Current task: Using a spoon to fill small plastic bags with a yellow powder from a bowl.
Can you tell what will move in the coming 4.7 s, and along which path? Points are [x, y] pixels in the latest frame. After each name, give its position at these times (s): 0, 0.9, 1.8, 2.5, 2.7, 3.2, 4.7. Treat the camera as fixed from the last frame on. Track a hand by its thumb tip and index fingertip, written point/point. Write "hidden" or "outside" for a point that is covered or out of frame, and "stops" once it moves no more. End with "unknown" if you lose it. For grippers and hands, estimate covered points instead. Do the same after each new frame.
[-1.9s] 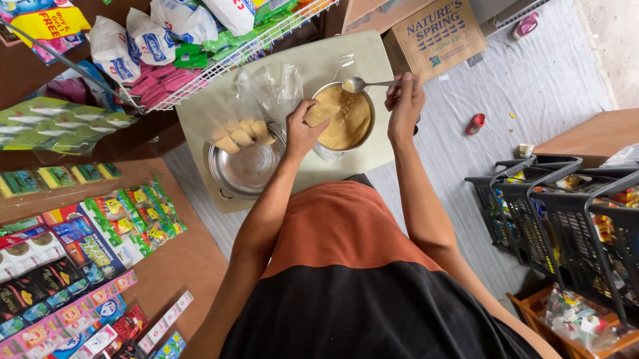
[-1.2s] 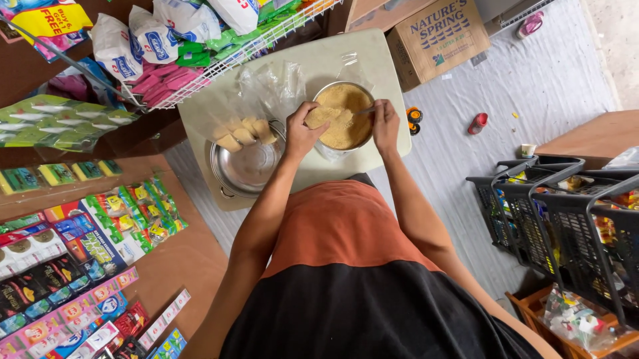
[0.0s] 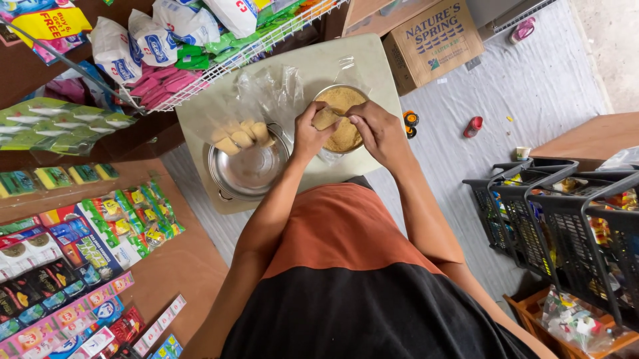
metal spoon: [341, 115] [357, 98] [374, 93] [349, 111] [349, 112] [358, 108] [357, 110]
left hand: [340, 119]/[328, 106] [326, 117]/[316, 106] [334, 121]/[324, 107] [343, 121]/[332, 109] [344, 122]/[334, 111] [347, 119]/[339, 107] [338, 119]/[327, 108]
right hand: [352, 117]/[349, 114] [371, 89]/[365, 93] [410, 75]/[398, 84] [359, 105]/[358, 105] [361, 106]/[359, 107] [371, 103]/[369, 105] [366, 100]/[363, 105]

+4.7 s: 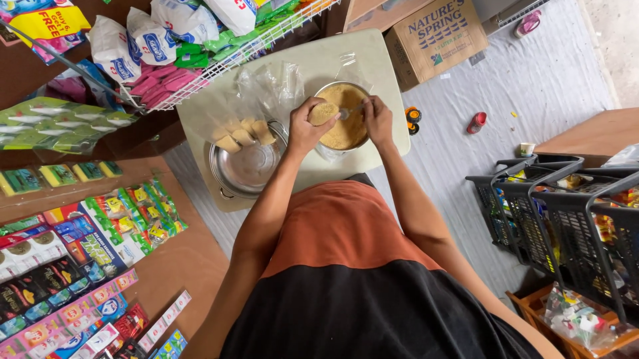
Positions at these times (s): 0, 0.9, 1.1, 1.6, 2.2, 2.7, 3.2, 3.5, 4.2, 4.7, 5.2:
metal spoon: [357, 108] [379, 95] [379, 95] [348, 109] [382, 95] hidden hidden hidden hidden hidden hidden
small plastic bag of yellow powder: [321, 114] [326, 116] [329, 116] [328, 116] [328, 113] [331, 113] [334, 114] [335, 111] [347, 107] stops
left hand: [338, 117]/[327, 106] [340, 118]/[332, 109] [343, 120]/[337, 109] [345, 120]/[335, 106] [343, 117]/[336, 106] [346, 118]/[337, 105] [348, 121]/[342, 105] [349, 120]/[345, 101] [358, 117]/[357, 97] stops
right hand: [367, 98]/[364, 102] [415, 82]/[402, 91] [416, 74]/[404, 85] [363, 105]/[359, 105] [405, 85]/[397, 89] [360, 117]/[364, 106] [348, 120]/[351, 111] [350, 116]/[350, 108] [352, 107]/[365, 82] [359, 107]/[366, 94] [361, 103]/[365, 98]

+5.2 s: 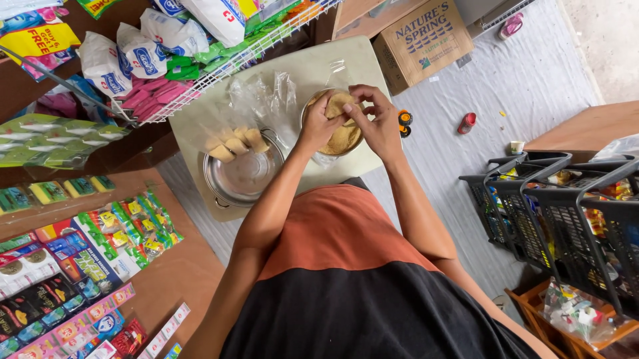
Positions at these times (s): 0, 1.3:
left hand: [349, 114]/[347, 95] [348, 101]/[352, 99]
right hand: [348, 104]/[352, 99] [359, 94]/[359, 92]

